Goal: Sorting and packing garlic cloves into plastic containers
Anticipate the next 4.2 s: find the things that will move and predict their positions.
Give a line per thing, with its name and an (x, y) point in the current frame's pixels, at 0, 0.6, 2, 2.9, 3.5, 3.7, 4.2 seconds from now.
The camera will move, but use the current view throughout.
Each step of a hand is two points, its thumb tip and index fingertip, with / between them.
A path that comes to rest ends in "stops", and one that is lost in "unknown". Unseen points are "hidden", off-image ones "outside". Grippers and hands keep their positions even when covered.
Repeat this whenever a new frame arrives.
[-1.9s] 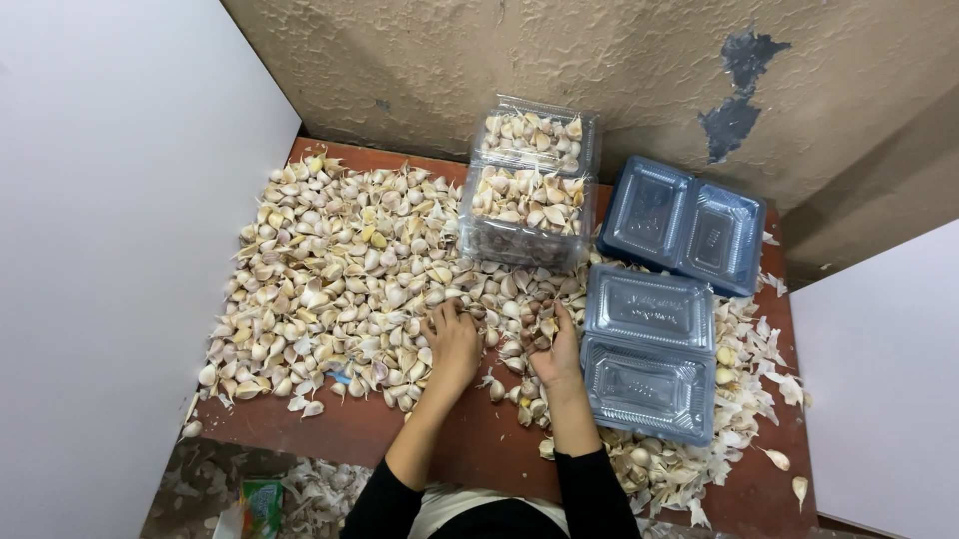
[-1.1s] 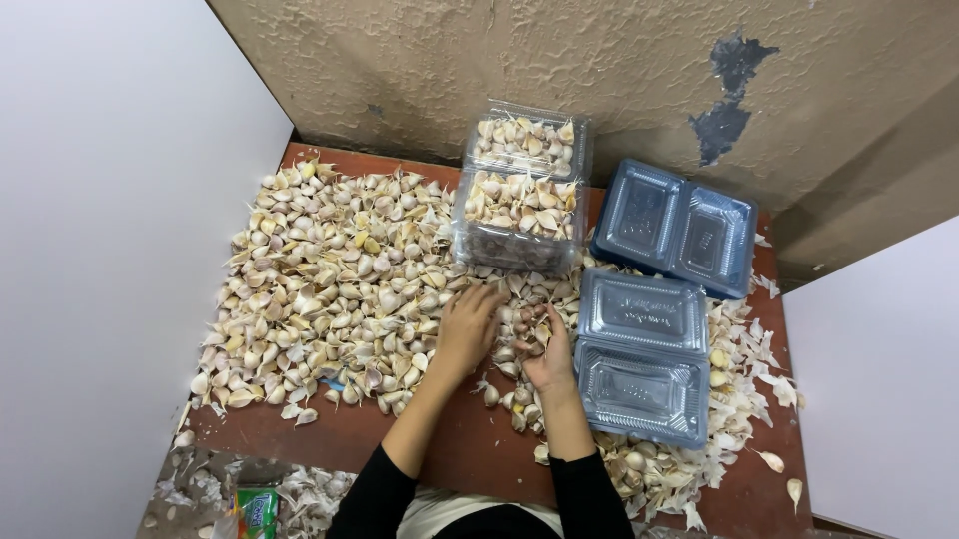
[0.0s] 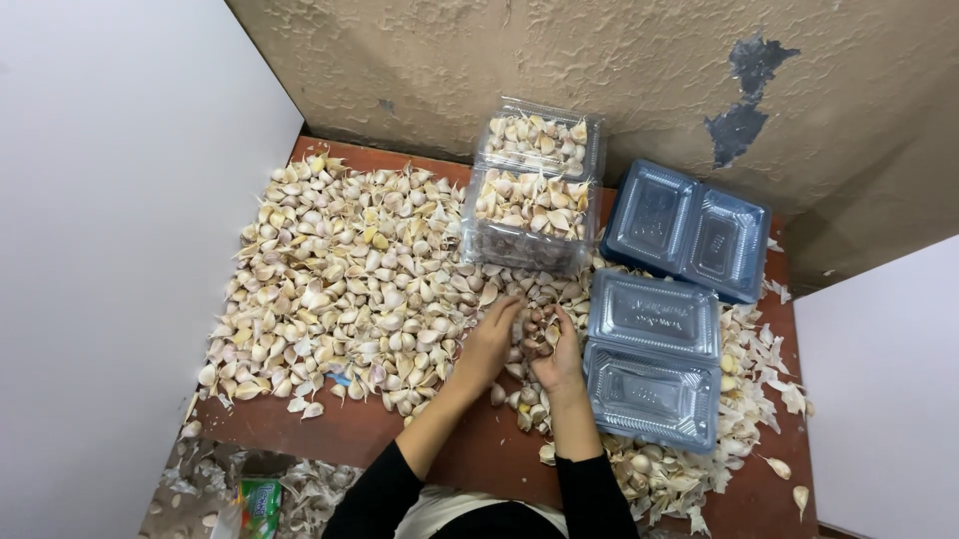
left hand: (510, 326)/(526, 304) (478, 323)/(467, 299) (416, 309)/(415, 281) (490, 361)/(492, 318) (454, 349)/(441, 321) (490, 353)/(505, 322) (416, 332)/(386, 305)

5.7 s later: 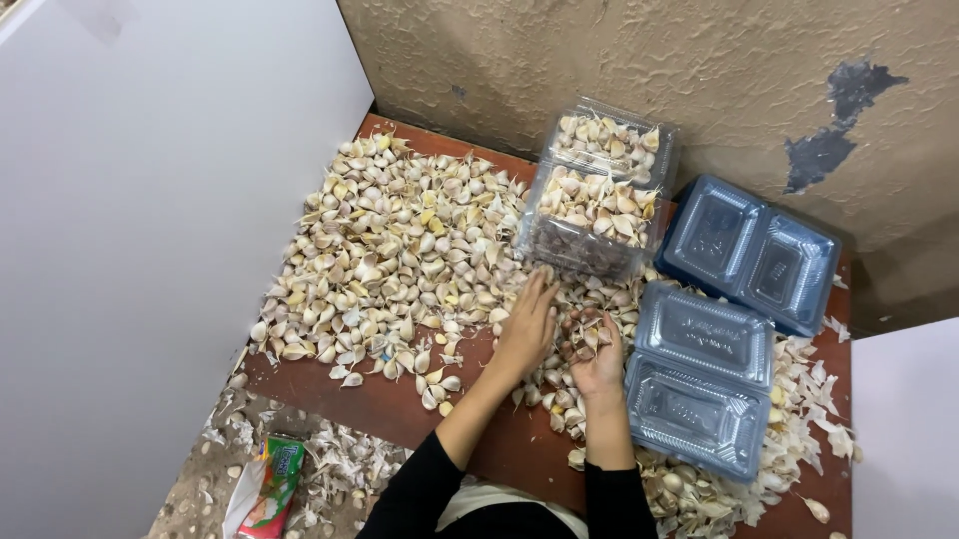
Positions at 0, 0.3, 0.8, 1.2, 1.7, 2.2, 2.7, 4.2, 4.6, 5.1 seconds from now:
handful of garlic cloves: (587, 337) (588, 335) (588, 337) (585, 335) (585, 336) (589, 336) (581, 337) (643, 353) (696, 390) (683, 404)
left hand: (553, 312)/(560, 286) (485, 300)/(495, 281) (475, 300)/(468, 295) (574, 315)/(571, 296) (487, 312)/(484, 296) (592, 326)/(590, 299) (481, 305)/(486, 290) (618, 340)/(637, 325) (663, 373)/(692, 362) (654, 374)/(690, 364)
right hand: (607, 313)/(587, 311) (608, 316)/(589, 314) (606, 316)/(588, 313) (606, 307)/(599, 331) (606, 315)/(585, 312) (608, 323)/(592, 325) (602, 313)/(582, 309) (678, 329)/(655, 335) (742, 359)/(715, 377) (748, 378)/(714, 384)

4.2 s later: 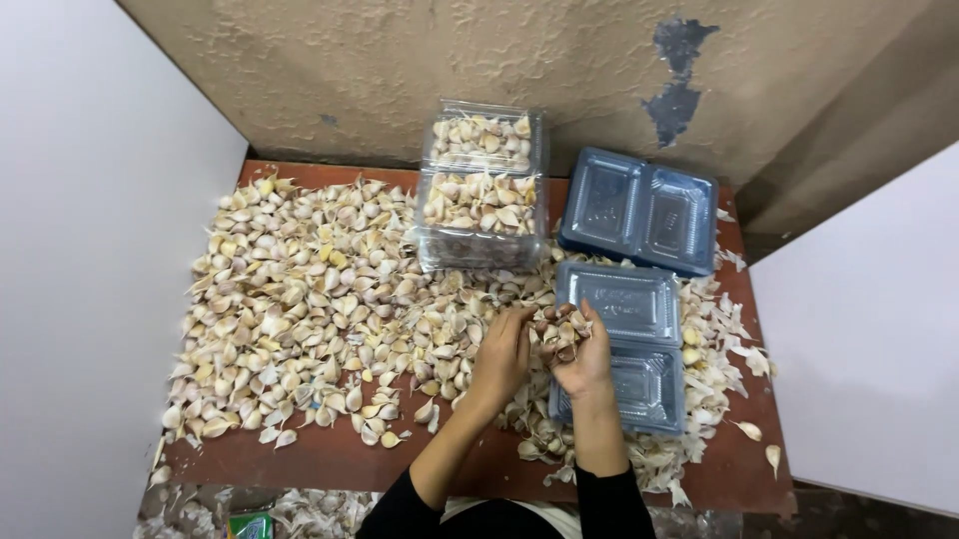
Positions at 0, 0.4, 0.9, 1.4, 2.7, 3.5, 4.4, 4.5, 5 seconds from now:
handful of garlic cloves: (563, 331) (615, 353) (606, 370) (589, 380) stops
left hand: (524, 329)/(537, 311) (575, 349)/(596, 332) (568, 351)/(596, 334) (574, 357)/(599, 338) (543, 327)/(547, 322) (569, 355)/(580, 342) (586, 393)/(603, 355) (572, 386)/(584, 346) (414, 373)/(390, 337)
right hand: (582, 302)/(563, 313) (641, 316)/(622, 339) (649, 332)/(622, 345) (649, 347)/(615, 343) (632, 398)/(627, 394) (634, 364)/(627, 363) (603, 366)/(602, 358) (590, 354)/(587, 348) (449, 397)/(437, 343)

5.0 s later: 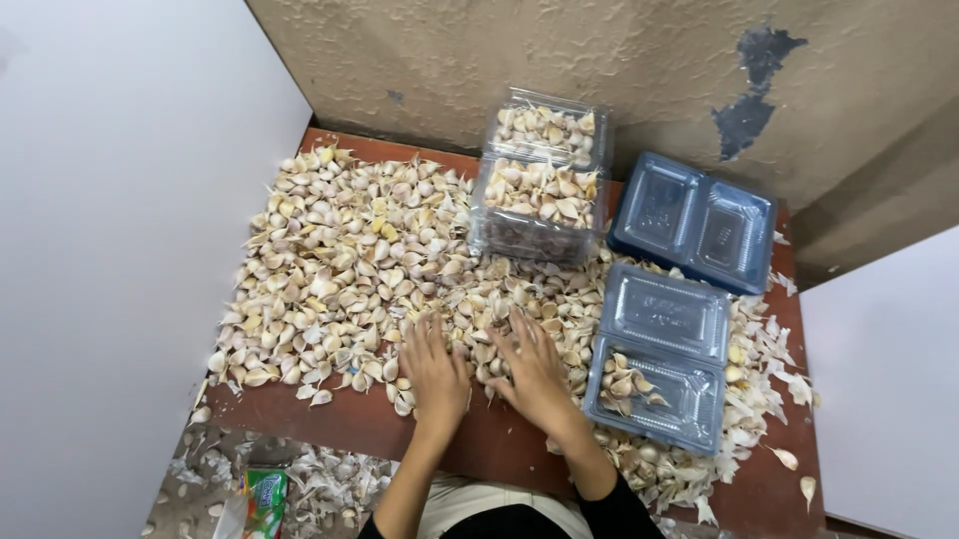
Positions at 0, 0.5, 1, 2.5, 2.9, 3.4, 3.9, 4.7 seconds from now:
handful of garlic cloves: hidden hidden hidden (494, 344) (499, 349) (516, 346) (508, 349) (511, 353)
left hand: (457, 352)/(438, 314) (445, 318)/(428, 291) (438, 321)/(435, 300) (455, 320)/(444, 307) (474, 312)/(464, 295) (479, 333)/(467, 319) (486, 312)/(484, 302) (458, 330)/(449, 316)
right hand: (491, 380)/(486, 325) (463, 334)/(458, 314) (488, 318)/(483, 304) (498, 323)/(485, 328) (503, 317)/(478, 322) (521, 316)/(508, 322) (517, 315)/(495, 313) (512, 320)/(502, 331)

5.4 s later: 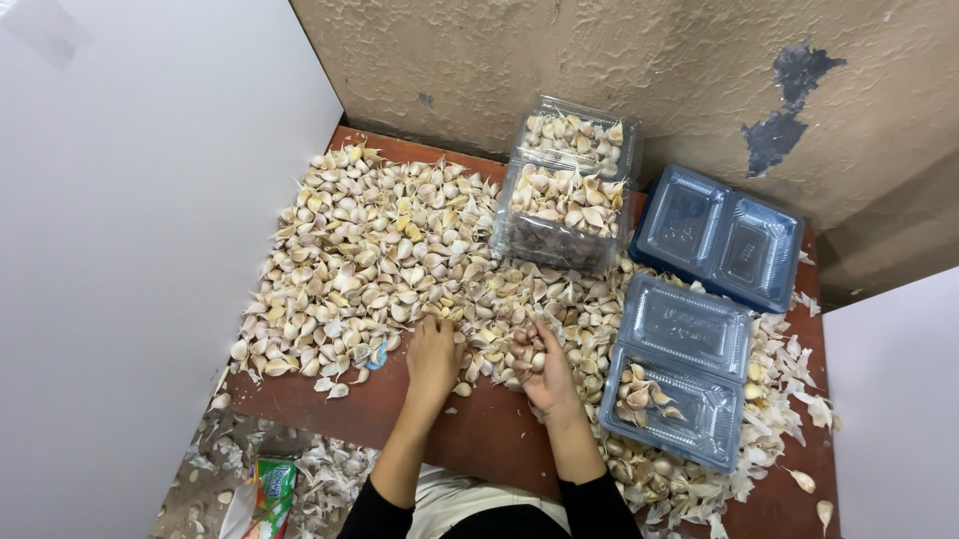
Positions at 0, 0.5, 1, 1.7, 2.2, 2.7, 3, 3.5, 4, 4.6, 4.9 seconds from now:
handful of garlic cloves: (532, 356) (513, 362) (522, 359) (515, 361) (522, 357) (516, 361) (511, 356) (525, 358) (533, 356) (666, 372) (711, 398)
left hand: (462, 350)/(451, 333) (478, 322)/(470, 324) (447, 367)/(443, 350) (473, 343)/(456, 335) (476, 358)/(463, 341) (462, 347)/(461, 337) (493, 338)/(500, 313) (477, 353)/(467, 341) (538, 351)/(534, 320) (618, 375)/(624, 368) (673, 418)/(681, 412)
right hand: (538, 319)/(530, 334) (517, 326)/(503, 335) (527, 325)/(516, 334) (518, 330)/(505, 335) (529, 324)/(515, 330) (519, 327)/(505, 335) (520, 326)/(500, 324) (529, 327)/(517, 335) (539, 323)/(527, 329) (684, 340)/(666, 362) (735, 366)/(711, 390)

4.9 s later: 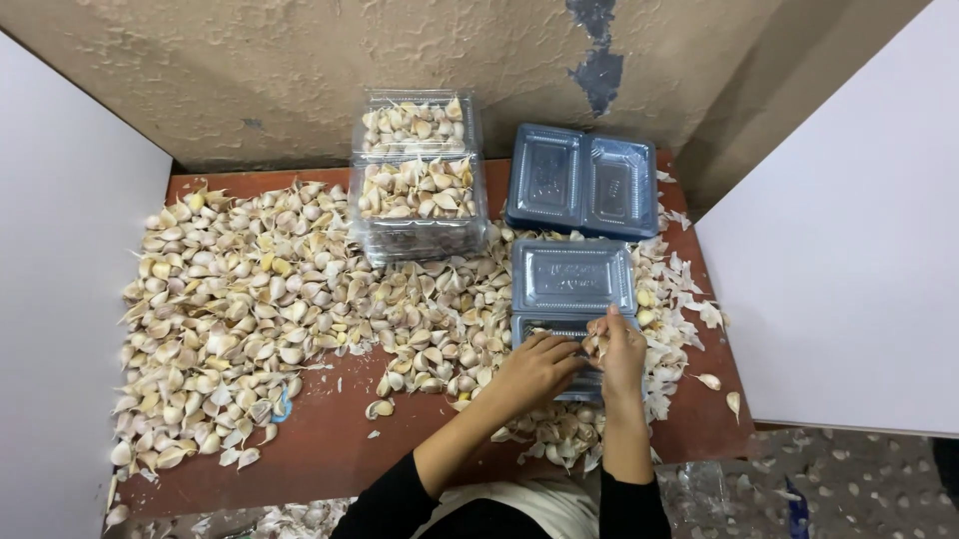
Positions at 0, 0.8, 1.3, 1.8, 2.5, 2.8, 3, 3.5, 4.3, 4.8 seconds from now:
handful of garlic cloves: (598, 344) (575, 352) (547, 363) stops
left hand: (577, 372)/(582, 364) (560, 352)/(552, 352) (524, 344)/(525, 329) (380, 361)/(385, 348) (358, 361)/(359, 362) (351, 360)/(353, 359) (341, 347)/(335, 328) (330, 343)/(329, 336) (344, 344)/(337, 338) (326, 346)/(323, 344)
right hand: (616, 305)/(602, 334) (594, 353)/(583, 328) (559, 350)/(566, 317) (428, 358)/(413, 353) (417, 378)/(405, 362) (410, 380)/(401, 368) (386, 379)/(377, 370) (383, 372)/(368, 362) (389, 343)/(391, 363) (384, 338)/(362, 341)

